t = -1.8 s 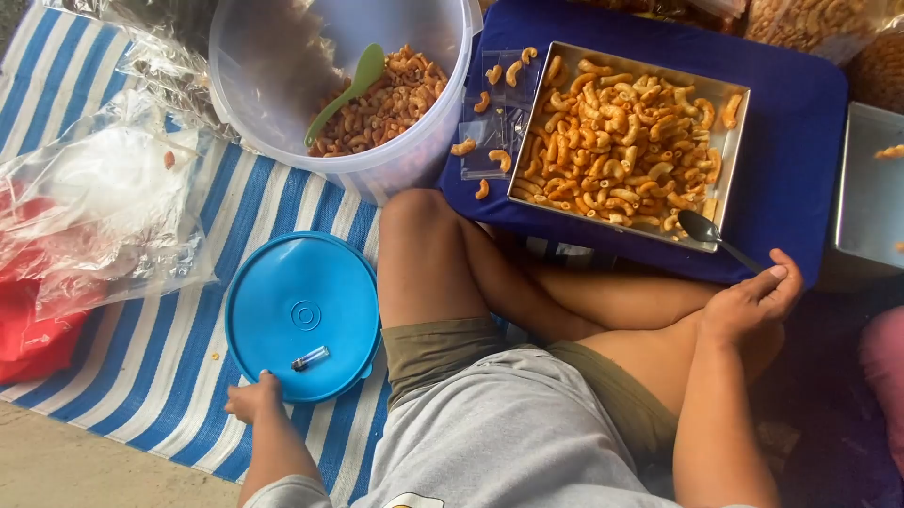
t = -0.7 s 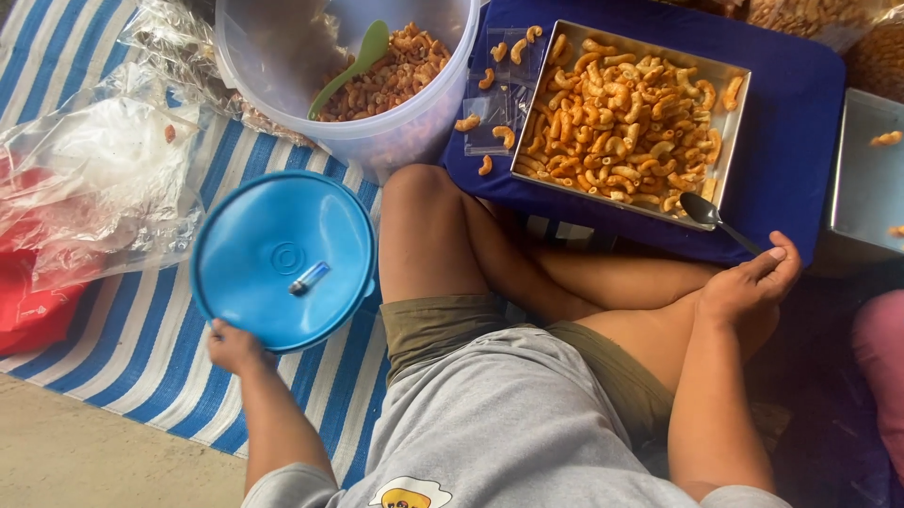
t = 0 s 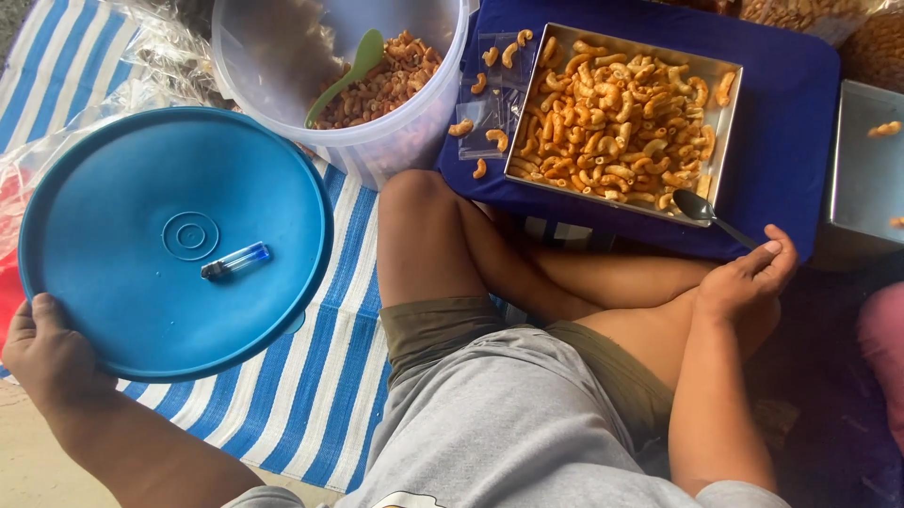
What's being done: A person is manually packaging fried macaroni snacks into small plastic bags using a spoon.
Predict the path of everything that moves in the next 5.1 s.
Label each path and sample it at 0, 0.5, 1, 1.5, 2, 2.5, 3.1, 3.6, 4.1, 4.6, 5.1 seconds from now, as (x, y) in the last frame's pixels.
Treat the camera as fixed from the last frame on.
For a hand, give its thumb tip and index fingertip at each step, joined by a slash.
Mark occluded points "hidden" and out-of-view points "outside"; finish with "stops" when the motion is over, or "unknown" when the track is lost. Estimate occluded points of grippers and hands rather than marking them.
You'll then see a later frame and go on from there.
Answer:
round blue plastic lid: (177, 243) (166, 246) (219, 140) (268, 41) (337, 36) (327, 21) (337, 5) stops
small blue lighter: (236, 261) (323, 284) (250, 323) stops
metal spoon: (713, 219) (720, 219) (720, 225) (715, 219) (705, 218) (704, 220) (703, 223) (688, 225) (689, 221) (690, 219) (667, 223)
left hand: (37, 301)/(49, 292) (78, 308)/(63, 329) unknown
right hand: (778, 251)/(768, 231) (786, 250)/(775, 232) (786, 255)/(776, 236) (778, 247)/(768, 230) (768, 244)/(756, 228) (766, 245)/(756, 227) (767, 247)/(754, 231) (750, 245)/(740, 231) (752, 247)/(742, 230) (751, 242)/(741, 225) (691, 258)/(701, 239)

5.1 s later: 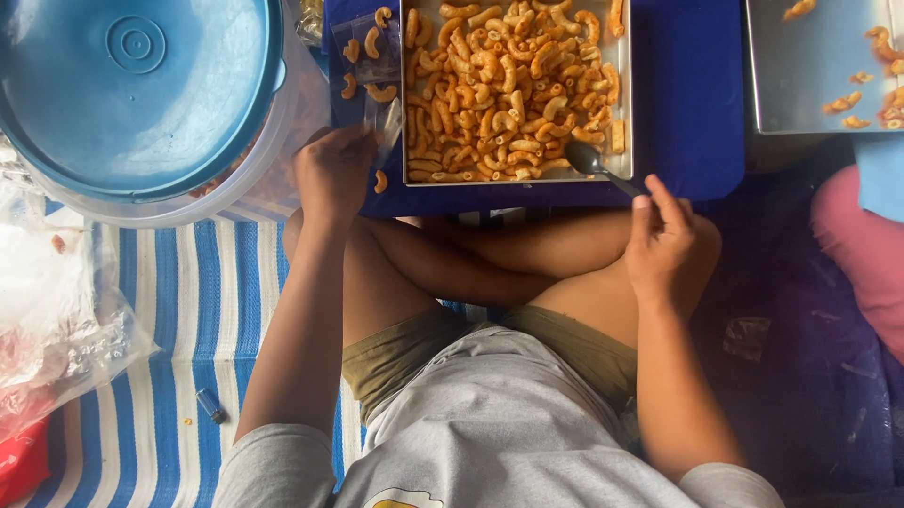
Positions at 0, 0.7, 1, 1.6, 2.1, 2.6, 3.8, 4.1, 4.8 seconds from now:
metal spoon: (605, 172) (566, 178) (472, 189) (483, 154) (430, 194) (471, 158) (441, 291) (451, 282) (461, 281)
small clear plastic bag: (381, 127) (380, 149) (421, 172) (402, 184) (395, 180) (428, 145) (444, 201) (458, 195) (461, 193)
left hand: (375, 134)/(365, 130) (389, 140)/(369, 158) (443, 185)/(419, 197) (403, 189)/(405, 188) (391, 189)/(366, 167) (373, 148)/(373, 140) (427, 175)/(407, 156) (461, 196)/(426, 163) (466, 196)/(450, 195)
right hand: (637, 204)/(643, 182) (559, 211)/(563, 217) (429, 207)/(466, 193) (431, 178)/(475, 202) (424, 164)/(448, 199) (463, 156)/(481, 185) (451, 207)/(473, 243) (465, 202)/(488, 236) (476, 201)/(496, 243)

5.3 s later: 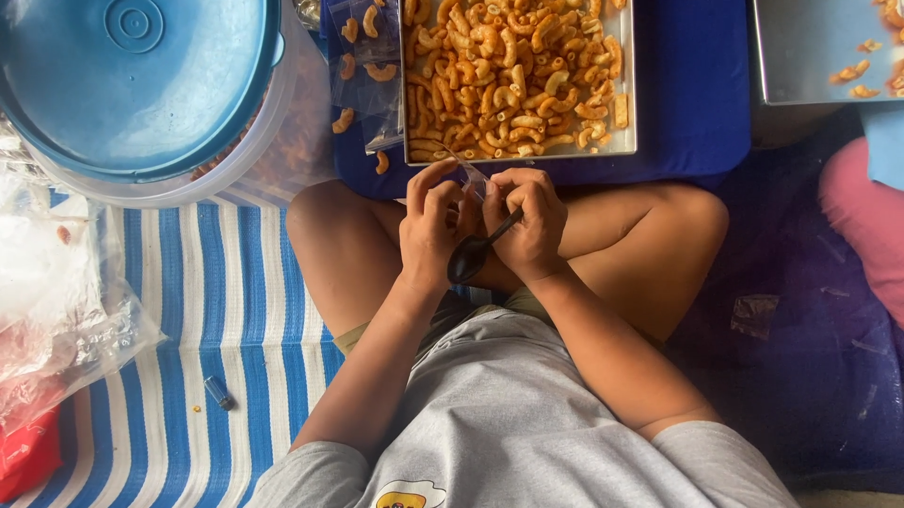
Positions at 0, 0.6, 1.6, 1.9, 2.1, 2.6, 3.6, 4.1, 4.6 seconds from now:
metal spoon: (484, 244) (522, 203) (652, 124) (620, 131) (633, 127) (581, 128) (574, 131) (564, 140) (549, 157)
small clear plastic bag: (472, 181) (486, 181) (451, 145) (471, 130) (492, 110) (521, 98) (536, 120) (520, 132) (508, 143)
left hand: (465, 186)/(457, 194) (481, 201)/(493, 184) (467, 169)/(465, 163) (489, 153)/(489, 147) (498, 139)/(497, 138) (512, 136)/(506, 127) (533, 142)/(540, 142) (560, 156)/(552, 142) (449, 124)/(475, 128)
right hand: (494, 178)/(515, 220) (501, 182)/(522, 214) (708, 114)/(696, 118) (688, 126)/(671, 130) (704, 128)/(687, 130) (662, 122)/(644, 127) (647, 141)/(634, 143) (625, 140)/(614, 139) (599, 158)/(591, 156)

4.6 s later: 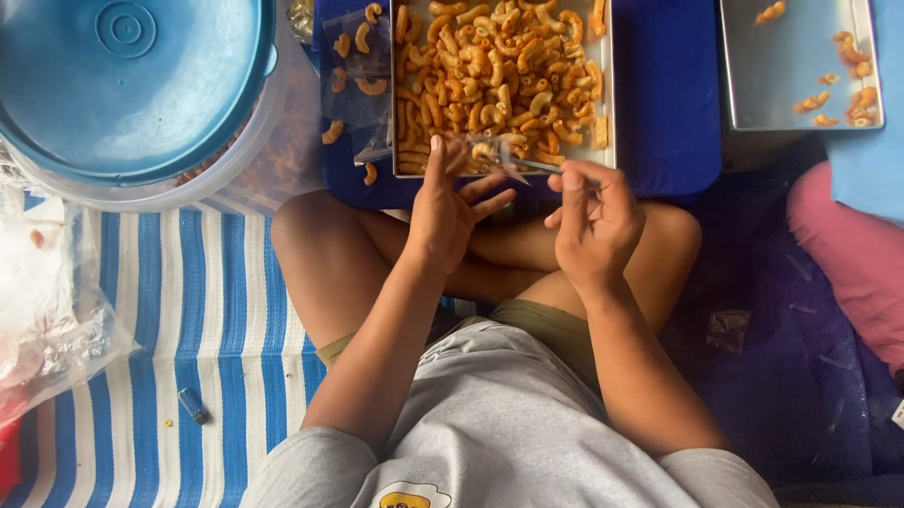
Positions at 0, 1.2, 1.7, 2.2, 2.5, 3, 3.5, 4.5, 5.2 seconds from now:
metal spoon: (528, 165) (559, 143) (568, 153) (577, 127) (527, 138) (526, 146) (511, 137) (565, 135) (541, 127)
small clear plastic bag: (489, 152) (451, 158) (439, 152) (462, 129) (470, 132) (473, 137) (468, 140) (437, 132) (487, 133)
left hand: (433, 132)/(457, 139) (387, 133)/(420, 127) (374, 132)/(406, 122) (399, 116)/(423, 92) (417, 121)/(437, 92) (428, 129)/(446, 88) (428, 127)/(452, 114) (385, 117)/(415, 112) (447, 106)/(477, 105)
right hand: (575, 165)/(568, 164) (653, 157)/(634, 157) (630, 143)/(612, 149) (656, 113)/(639, 115) (590, 116)/(581, 119) (585, 144)/(585, 138) (572, 155)/(563, 150) (634, 129)/(618, 134) (602, 100)/(587, 112)

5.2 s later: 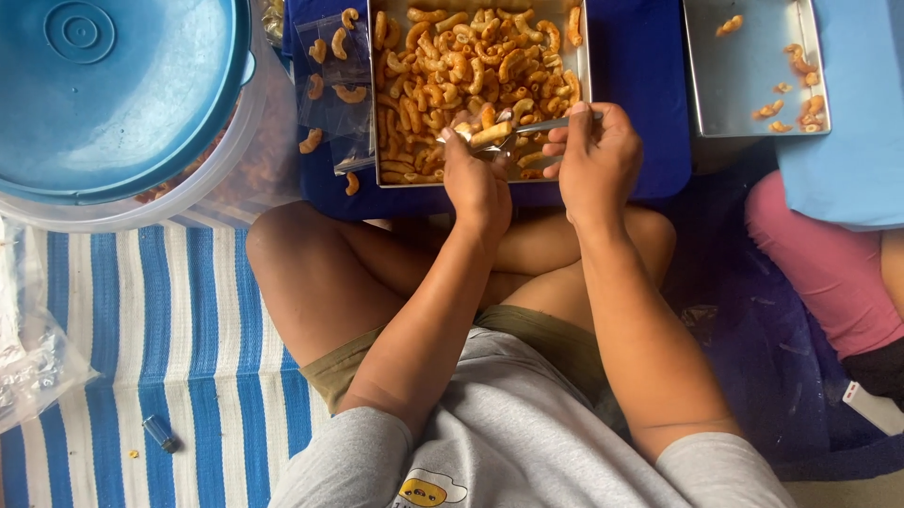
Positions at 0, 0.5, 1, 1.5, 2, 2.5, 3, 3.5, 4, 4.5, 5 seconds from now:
metal spoon: (525, 130) (542, 98) (593, 64) (601, 101) (518, 153) (543, 132) (560, 86) (496, 162) (510, 148) (501, 112) (543, 95)
small clear plastic bag: (473, 135) (500, 113) (501, 112) (460, 107) (406, 116) (424, 120) (444, 113) (387, 119) (393, 128) (458, 116) (480, 112)
left hand: (437, 108)/(461, 109) (471, 114)/(478, 95) (462, 117)/(479, 90) (418, 112)/(438, 81) (358, 111)/(386, 96) (372, 107)/(401, 98) (410, 119)/(426, 91) (343, 120)/(368, 100) (352, 122)/(376, 109) (433, 117)/(464, 85) (447, 118)/(469, 92)
right hand: (582, 104)/(568, 116) (587, 58)/(589, 68) (650, 19)/(653, 34) (657, 70)/(660, 78) (564, 136)/(552, 144) (602, 113)/(587, 123) (609, 72)/(608, 78) (549, 142)/(536, 151) (565, 130)/(554, 141) (542, 87)/(547, 89) (576, 93)/(585, 90)

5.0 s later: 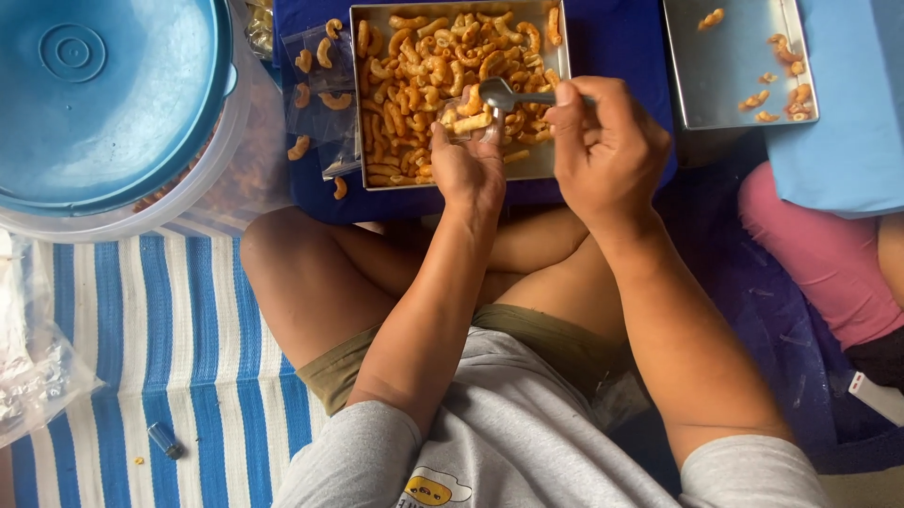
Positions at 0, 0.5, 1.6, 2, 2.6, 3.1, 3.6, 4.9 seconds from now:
metal spoon: (523, 97) (582, 92) (538, 145) (525, 158) (536, 123) (548, 94) (573, 87) (529, 108)
small clear plastic bag: (468, 116) (451, 111) (385, 130) (385, 133) (447, 128) (488, 116) (484, 105) (451, 115)
left hand: (435, 123)/(456, 96) (417, 99)/(434, 79) (355, 114)/(371, 101) (355, 119)/(373, 107) (405, 113)/(435, 100) (464, 121)/(488, 98) (474, 97)/(478, 82) (419, 111)/(435, 82)
right hand: (555, 94)/(564, 91) (629, 76)/(633, 80) (592, 130)/(579, 139) (576, 142)/(564, 152) (606, 90)/(592, 107) (604, 60)/(604, 74) (626, 54)/(632, 68) (589, 79)/(582, 88)

